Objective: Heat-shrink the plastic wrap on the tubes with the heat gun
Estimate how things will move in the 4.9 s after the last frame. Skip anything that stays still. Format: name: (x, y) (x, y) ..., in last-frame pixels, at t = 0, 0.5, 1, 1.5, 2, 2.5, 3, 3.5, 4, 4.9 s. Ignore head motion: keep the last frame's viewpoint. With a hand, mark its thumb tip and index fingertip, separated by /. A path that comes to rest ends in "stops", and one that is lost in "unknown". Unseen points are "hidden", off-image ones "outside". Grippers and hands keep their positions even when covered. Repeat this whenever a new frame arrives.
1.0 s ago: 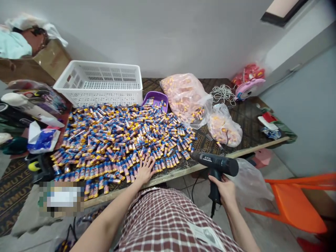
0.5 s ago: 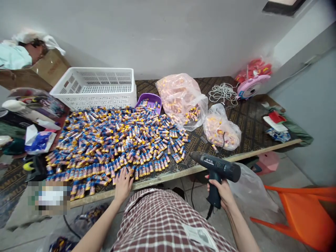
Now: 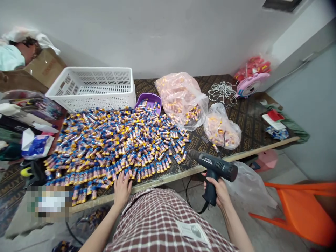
black heat gun: (214, 169) (201, 163) (200, 132) (183, 125) (165, 128) (158, 116) (143, 137) (153, 147) (189, 158) (160, 137)
left hand: (130, 181)/(129, 176) (133, 174)/(126, 172) (144, 171)/(136, 168) (131, 173)/(125, 174) (117, 169)/(112, 168) (105, 157)/(90, 160) (121, 160)/(109, 157) (122, 158)/(122, 151) (146, 139)/(146, 129) (110, 173)/(100, 175)
right hand: (206, 176)/(205, 173) (197, 170)/(199, 170) (198, 137)/(200, 138) (182, 131)/(183, 133) (165, 135)/(165, 135) (155, 121)/(158, 121) (139, 146)/(143, 146) (147, 156)/(153, 157) (179, 166)/(185, 167) (157, 145)/(159, 143)

